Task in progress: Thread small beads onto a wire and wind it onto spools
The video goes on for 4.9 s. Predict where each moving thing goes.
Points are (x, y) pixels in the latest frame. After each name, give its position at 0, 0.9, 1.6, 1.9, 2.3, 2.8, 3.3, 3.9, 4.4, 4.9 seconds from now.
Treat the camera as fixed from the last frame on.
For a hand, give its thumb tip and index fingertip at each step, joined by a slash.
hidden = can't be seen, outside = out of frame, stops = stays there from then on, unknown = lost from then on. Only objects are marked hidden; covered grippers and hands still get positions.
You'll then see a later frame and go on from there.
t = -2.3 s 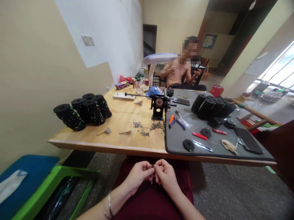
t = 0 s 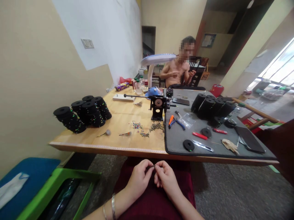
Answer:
white-wrapped bundle of bead threading wires: hidden (151, 177) hidden hidden hidden (146, 168) hidden hidden hidden hidden
left hand: (154, 167)/(154, 170) (153, 165)/(151, 168) (155, 171)/(154, 173) (153, 165)/(154, 166) (150, 160)/(150, 162) (156, 170)/(156, 170) (155, 163)/(153, 167) (150, 146)/(151, 147) (142, 136)/(146, 135) (150, 135)/(149, 137)
right hand: (156, 163)/(156, 168) (158, 164)/(161, 170) (156, 166)/(159, 171) (154, 172)/(155, 176) (158, 175)/(159, 176) (157, 169)/(159, 173) (159, 165)/(156, 161) (159, 162)/(163, 167) (163, 163)/(164, 167) (162, 164)/(163, 168)

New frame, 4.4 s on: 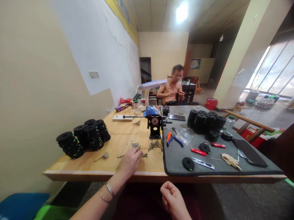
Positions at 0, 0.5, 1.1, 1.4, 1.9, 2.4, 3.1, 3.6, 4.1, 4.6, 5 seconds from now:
left hand: (139, 157)/(143, 155) (147, 155)/(147, 156) (150, 187)/(149, 187) stops
right hand: (162, 186)/(164, 192) (160, 187)/(163, 193) (152, 193)/(155, 200) (149, 194)/(153, 202) (148, 193)/(151, 200) (148, 192)/(152, 199) (148, 192)/(151, 200) (148, 192)/(152, 200) (147, 192)/(151, 200) (148, 192)/(151, 200) (149, 188)/(152, 198)

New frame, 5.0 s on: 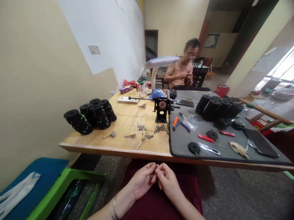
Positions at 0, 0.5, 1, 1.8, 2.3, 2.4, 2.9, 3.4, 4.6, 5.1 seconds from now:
white-wrapped bundle of bead threading wires: (141, 143) (141, 143) (141, 143) (141, 143) (141, 143) (141, 143) (151, 167) (157, 180) stops
left hand: (156, 165)/(156, 167) (156, 167)/(155, 169) (158, 160)/(154, 161) (172, 163)/(170, 167) (158, 165)/(157, 167) (150, 152)/(150, 154) (156, 159)/(153, 158) (160, 173)/(157, 174) stops
right hand: (156, 167)/(158, 174) (156, 167)/(157, 173) (165, 170)/(164, 175) (175, 166)/(171, 160) (158, 173)/(161, 178) (159, 170)/(163, 176) (165, 166)/(166, 172) (159, 168)/(162, 174) (159, 173)/(161, 180) (159, 173)/(162, 180)

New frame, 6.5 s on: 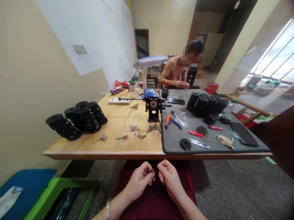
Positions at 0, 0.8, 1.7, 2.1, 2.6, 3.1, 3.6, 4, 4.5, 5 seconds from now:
white-wrapped bundle of bead threading wires: hidden (146, 182) (139, 169) (142, 167) (146, 172) (151, 177) (150, 179) hidden hidden hidden
left hand: (156, 172)/(153, 175) (154, 172)/(153, 173) (148, 170)/(148, 169) (152, 166)/(150, 171) (151, 172)/(153, 162) (154, 170)/(151, 171) (155, 169)/(151, 171) (155, 171)/(151, 173) stops
right hand: (158, 163)/(160, 169) (155, 165)/(159, 171) (157, 171)/(159, 174) (152, 171)/(153, 172) (154, 166)/(157, 172) (157, 165)/(158, 171) (154, 167)/(156, 173) (153, 168)/(155, 173) stops

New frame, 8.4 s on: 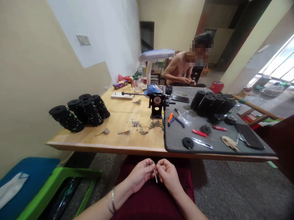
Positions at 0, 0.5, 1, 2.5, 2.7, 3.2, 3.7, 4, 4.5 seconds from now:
white-wrapped bundle of bead threading wires: (155, 174) (155, 175) (154, 176) (153, 173) (150, 172) (146, 171) (150, 175) (149, 172) (147, 172)
left hand: (156, 165)/(153, 167) (159, 166)/(154, 168) (158, 167)/(154, 169) (157, 164)/(153, 167) (155, 163)/(152, 165) (150, 161)/(148, 164) (153, 167)/(154, 167) (152, 162)/(152, 164) (150, 162)/(151, 164)
right hand: (155, 163)/(158, 168) (155, 165)/(158, 168) (156, 165)/(157, 168) (156, 166)/(158, 170) (156, 164)/(157, 170) (157, 165)/(156, 163) (156, 165)/(155, 160) (158, 164)/(155, 161) (156, 165)/(155, 165)

